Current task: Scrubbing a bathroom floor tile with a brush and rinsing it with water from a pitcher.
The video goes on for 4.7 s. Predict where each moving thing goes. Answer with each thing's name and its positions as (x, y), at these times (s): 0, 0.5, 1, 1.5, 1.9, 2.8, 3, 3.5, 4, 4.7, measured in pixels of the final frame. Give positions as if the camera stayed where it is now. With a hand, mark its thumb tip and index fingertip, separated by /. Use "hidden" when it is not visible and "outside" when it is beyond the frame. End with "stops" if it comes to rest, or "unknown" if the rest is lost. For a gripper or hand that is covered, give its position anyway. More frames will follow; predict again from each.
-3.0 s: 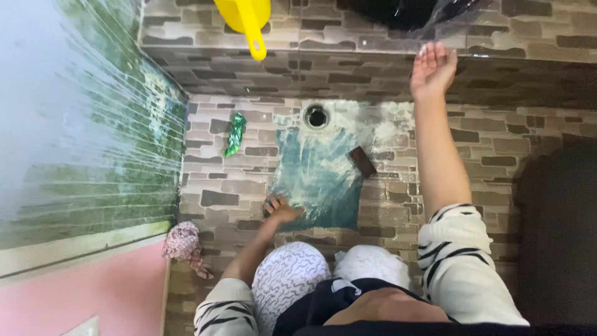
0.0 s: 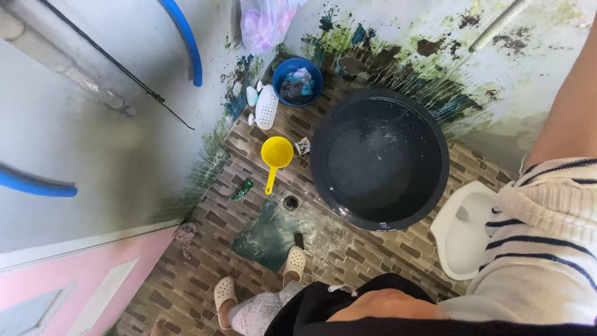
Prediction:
dark brown scrub brush: (298, 240) (298, 240) (298, 240) (298, 240) (298, 240) (237, 218) (245, 216) (264, 218) (271, 210) (241, 214)

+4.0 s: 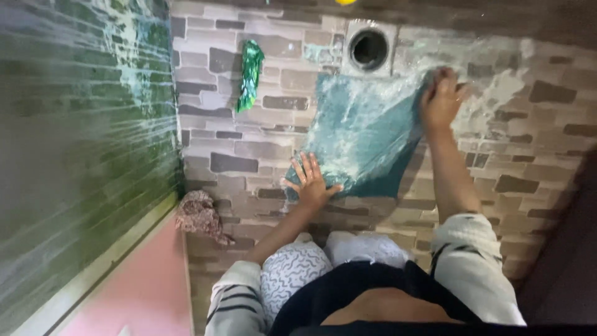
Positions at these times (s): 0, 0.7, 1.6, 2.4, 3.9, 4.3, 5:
dark brown scrub brush: (437, 89) (349, 141) (365, 134) (335, 158) (338, 73) (321, 64) (336, 142)
right hand: (436, 84)/(439, 78) (347, 146)/(344, 141) (360, 140)/(365, 138) (337, 154)/(337, 149) (344, 81)/(339, 70) (326, 72)/(322, 66) (335, 138)/(336, 137)

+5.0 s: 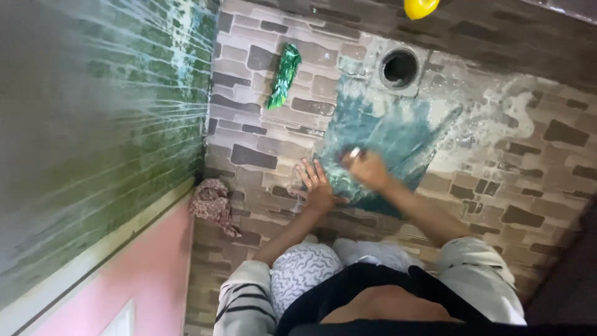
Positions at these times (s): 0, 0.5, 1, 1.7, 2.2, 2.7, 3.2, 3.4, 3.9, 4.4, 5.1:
teal cloth: (380, 147) (380, 147) (380, 147) (380, 147) (380, 147) (380, 147) (380, 147) (380, 147) (388, 145) (413, 146) (373, 173)
dark brown scrub brush: (353, 156) (383, 156) (376, 131) (338, 146) (362, 159) (476, 168) (473, 202) stops
left hand: (350, 203)/(313, 163) (348, 204)/(311, 164) (350, 201)/(314, 164) (353, 200)/(321, 158) (351, 199)/(315, 157) (348, 196)/(312, 152) (348, 134)/(331, 107) (353, 100)/(348, 75) (362, 73)/(368, 66) (364, 86)/(365, 74) (296, 157)/(295, 151)
right hand: (349, 150)/(350, 150) (385, 161)/(387, 165) (374, 138)/(375, 135) (339, 141)/(339, 135) (363, 144)/(360, 141) (481, 157)/(489, 153) (410, 191)/(419, 187) (396, 190)/(413, 184) (418, 189)/(430, 184) (395, 176)/(405, 173) (362, 229)/(359, 213)

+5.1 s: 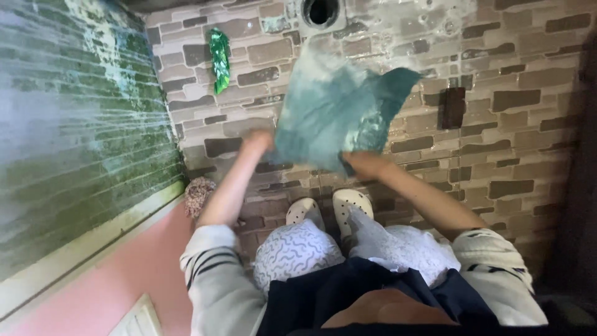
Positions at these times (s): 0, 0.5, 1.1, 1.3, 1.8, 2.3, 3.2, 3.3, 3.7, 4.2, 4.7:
teal cloth: (336, 114) (334, 111) (340, 88) (335, 92) (338, 100) (336, 108) stops
dark brown scrub brush: (451, 108) (451, 108) (451, 108) (451, 108) (451, 108) (446, 102) (325, 82) (299, 98) (342, 64) (298, 105) (321, 97)
left hand: (270, 133)/(268, 129) (316, 71)/(313, 42) (291, 58)/(285, 53) (302, 98)/(291, 77) (301, 156)/(304, 149) (321, 170)/(312, 169) (312, 127)/(280, 88) (309, 131)/(278, 90) (312, 131)/(276, 93) stops
right hand: (350, 174)/(343, 161) (400, 80)/(413, 54) (408, 17)/(413, 20) (378, 93)/(400, 67) (381, 146)/(394, 140) (420, 117)/(442, 98) (318, 91)/(324, 69) (299, 104)/(296, 88) (348, 47)/(334, 61) (306, 91)/(305, 86) (316, 88)/(324, 87)

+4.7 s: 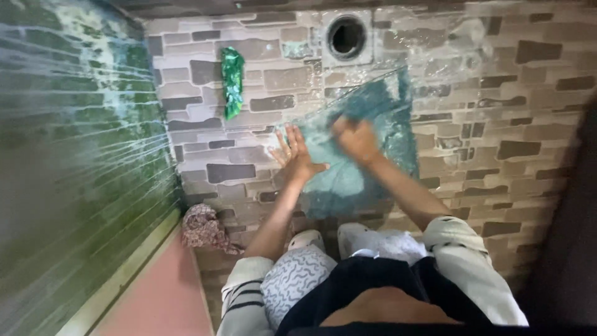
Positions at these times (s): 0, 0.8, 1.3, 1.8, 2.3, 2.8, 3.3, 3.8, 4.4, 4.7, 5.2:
dark brown scrub brush: (344, 128) (328, 149) (345, 113) (396, 88) (417, 114) (400, 116) (372, 119) (348, 117) (351, 147) (475, 90) (399, 170)
left hand: (332, 167)/(295, 124) (330, 164)/(295, 126) (333, 170)/(295, 128) (331, 171)/(296, 128) (333, 171)/(295, 127) (335, 169)/(294, 128) (336, 171)/(297, 129) (337, 166)/(300, 126) (337, 168)/(301, 126) (336, 171)/(300, 128) (328, 149)/(328, 135)
right hand: (341, 121)/(348, 118) (343, 125)/(336, 123) (339, 115)/(339, 120) (390, 86)/(390, 75) (412, 110)/(413, 98) (398, 109)/(390, 107) (372, 118)/(366, 110) (342, 123)/(340, 116) (337, 150)/(339, 139) (479, 85)/(465, 102) (391, 177)/(398, 165)

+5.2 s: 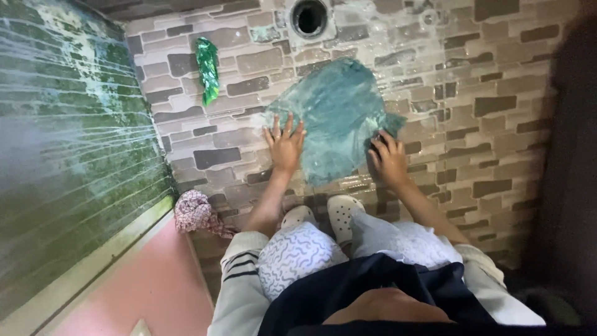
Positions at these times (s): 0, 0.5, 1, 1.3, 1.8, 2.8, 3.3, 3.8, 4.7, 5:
teal cloth: (332, 119) (332, 117) (326, 119) (318, 124) (314, 130) stops
dark brown scrub brush: (378, 147) (379, 143) (384, 138) (376, 129) (354, 132) (383, 105) (384, 101) (348, 107) (313, 106) (320, 79)
left hand: (306, 134)/(304, 121) (294, 135)/(298, 126) (280, 137)/(271, 134) (284, 157)/(278, 150) (319, 172)/(297, 142) (321, 172)/(295, 138) stops
right hand: (370, 151)/(373, 139) (372, 145)/(374, 132) (376, 145)/(378, 130) (368, 132)/(370, 118) (348, 133)/(348, 135) (380, 101)/(378, 93) (376, 99)/(377, 87) (345, 106)/(342, 96) (307, 114)/(302, 108) (313, 88)/(307, 72)

